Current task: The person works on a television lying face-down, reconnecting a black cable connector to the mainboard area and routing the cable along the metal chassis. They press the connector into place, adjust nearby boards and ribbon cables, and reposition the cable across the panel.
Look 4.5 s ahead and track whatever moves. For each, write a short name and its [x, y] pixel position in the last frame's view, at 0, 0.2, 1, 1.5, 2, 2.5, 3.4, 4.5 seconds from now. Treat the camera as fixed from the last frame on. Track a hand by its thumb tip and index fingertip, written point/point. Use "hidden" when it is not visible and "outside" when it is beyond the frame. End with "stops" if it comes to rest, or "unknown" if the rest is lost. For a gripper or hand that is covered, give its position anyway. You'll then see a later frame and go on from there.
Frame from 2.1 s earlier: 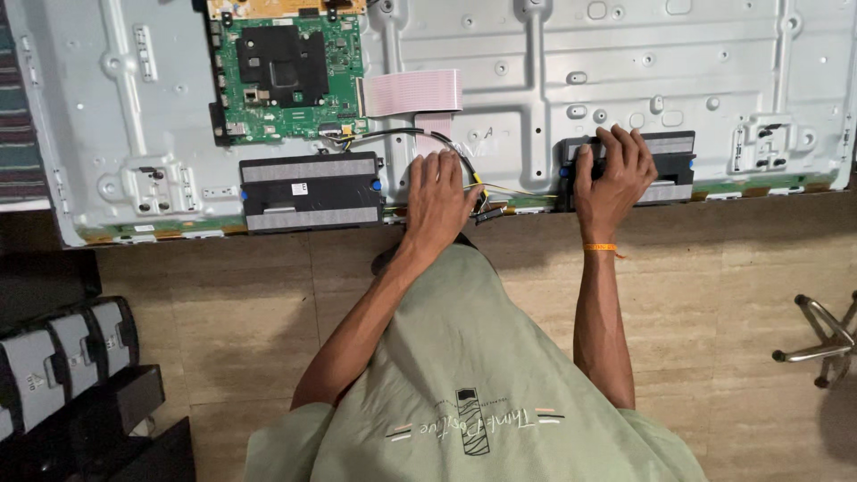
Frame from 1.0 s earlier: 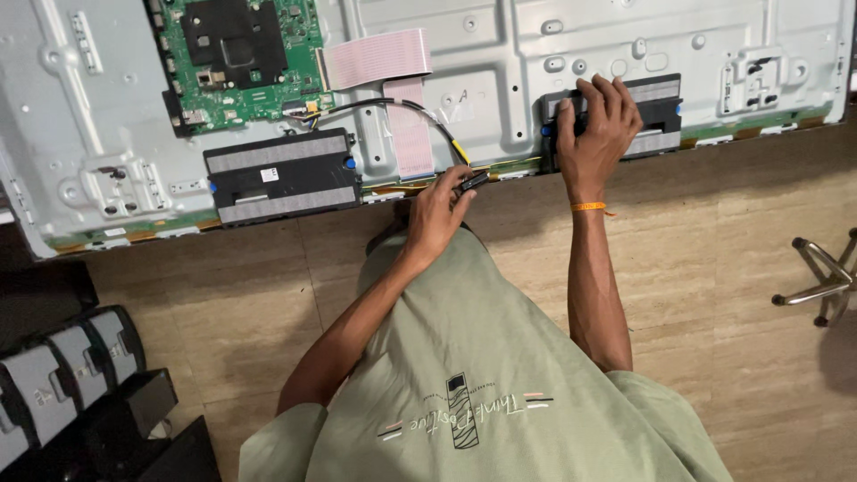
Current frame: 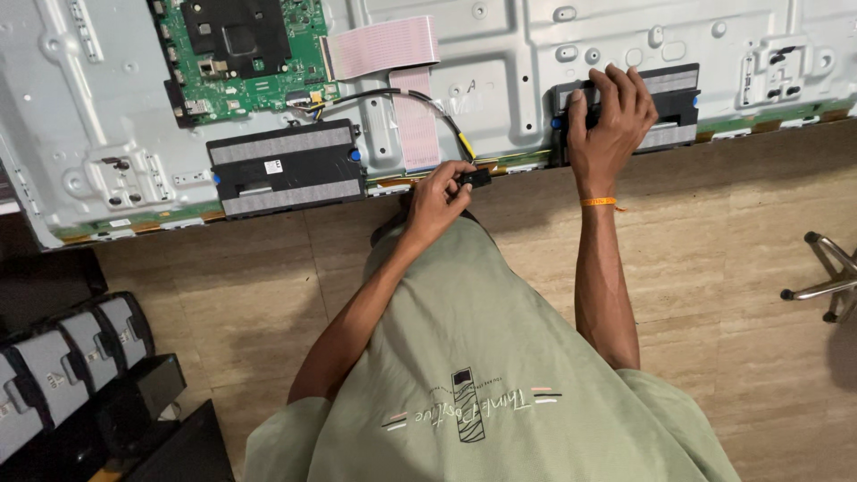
left hand: [467, 188]/[469, 170] [468, 188]/[470, 169] [467, 188]/[468, 171] [469, 188]/[471, 169] [469, 187]/[470, 169] [469, 188]/[471, 171] [469, 188]/[470, 171] [470, 162]/[468, 152]
right hand: [579, 92]/[593, 74] [579, 92]/[591, 75] [580, 92]/[592, 75] [581, 91]/[592, 75] [580, 92]/[591, 75] [580, 93]/[591, 76] [580, 91]/[591, 75] [563, 99]/[581, 76]

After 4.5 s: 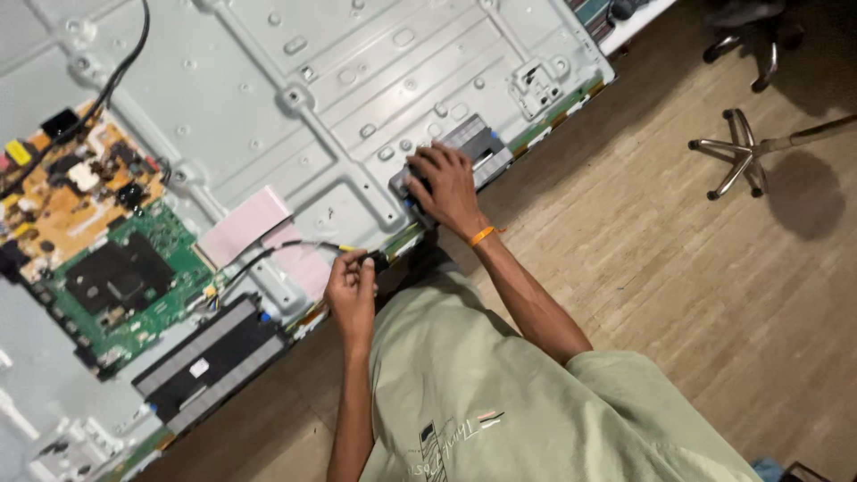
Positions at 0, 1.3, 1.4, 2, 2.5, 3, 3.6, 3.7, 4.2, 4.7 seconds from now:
black power cord with plug: [131, 56] outside outside outside outside stops
left hand: [370, 262]/[365, 254] [416, 204]/[408, 202] [425, 197]/[417, 195] [465, 118]/[435, 104] [533, 81]/[482, 14] [550, 89]/[463, 23] [585, 104]/[480, 27] [574, 107]/[467, 33] [509, 138]/[454, 90] [343, 217]/[322, 214]
right hand: [407, 180]/[410, 158] outside outside [486, 11]/[469, 19] [555, 16]/outside [561, 41]/outside [588, 68]/[486, 1] [580, 90]/[481, 14] [470, 67]/[396, 52] [250, 125]/[250, 131]

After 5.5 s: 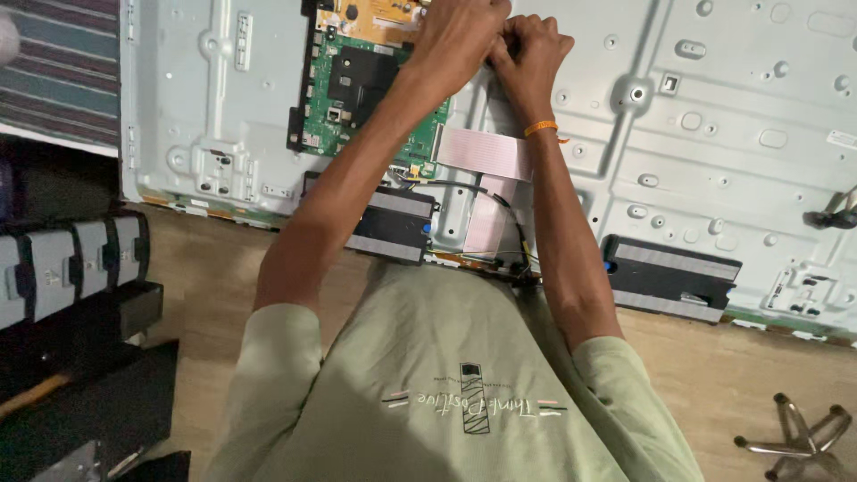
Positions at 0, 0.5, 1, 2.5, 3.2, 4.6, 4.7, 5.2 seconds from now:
red connector with black wires: [501, 35] [491, 37] [497, 32] [520, 51] [516, 55] [498, 58] [494, 57] [490, 60]
left hand: [491, 28]/[494, 16] [491, 32]/[493, 15] [491, 34]/[493, 19] [518, 52]/[517, 24] [509, 53]/[508, 30] [505, 63]/[501, 38] [501, 59]/[498, 41] [493, 63]/[489, 38]
right hand: [491, 35]/[499, 31] [489, 31]/[492, 28] [490, 31]/[495, 30] [523, 48]/[516, 33] [519, 42]/[511, 32] [499, 66]/[501, 43] [495, 66]/[497, 45] [492, 71]/[497, 55]

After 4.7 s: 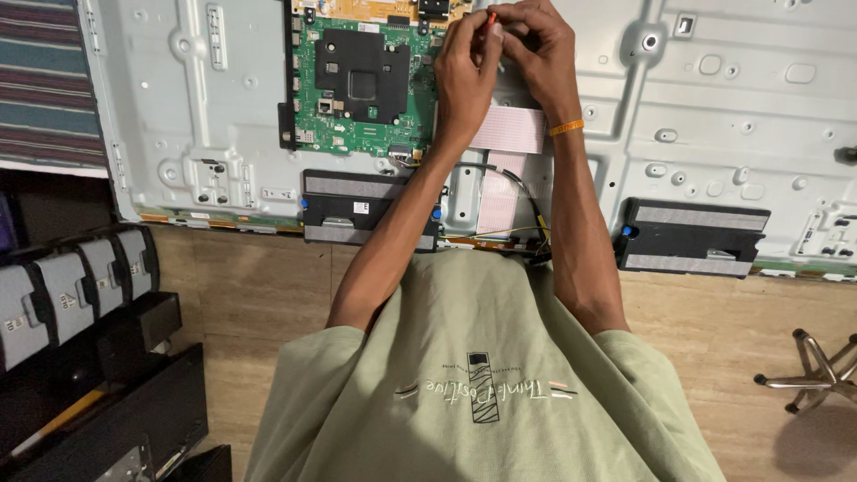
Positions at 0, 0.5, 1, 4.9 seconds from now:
red connector with black wires: [491, 20] [487, 24] [483, 22] outside
left hand: [499, 20]/[493, 1] [489, 26]/outside [479, 14]/outside unknown
right hand: [492, 30]/[492, 5] [489, 35]/[493, 17] [485, 27]/[492, 17] outside

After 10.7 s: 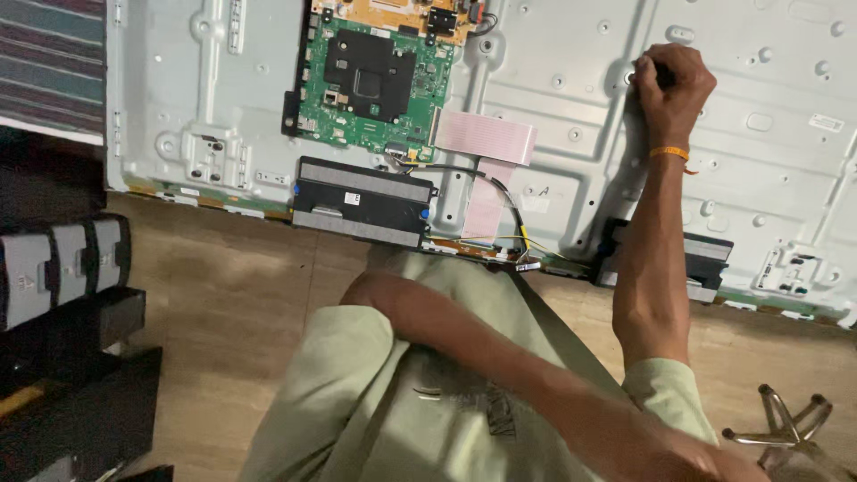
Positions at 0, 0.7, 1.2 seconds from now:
left hand: outside [487, 173]/[485, 131] [489, 190]/[480, 148]
right hand: [647, 67]/[648, 61] [643, 65]/[646, 62] [620, 76]/[651, 62]

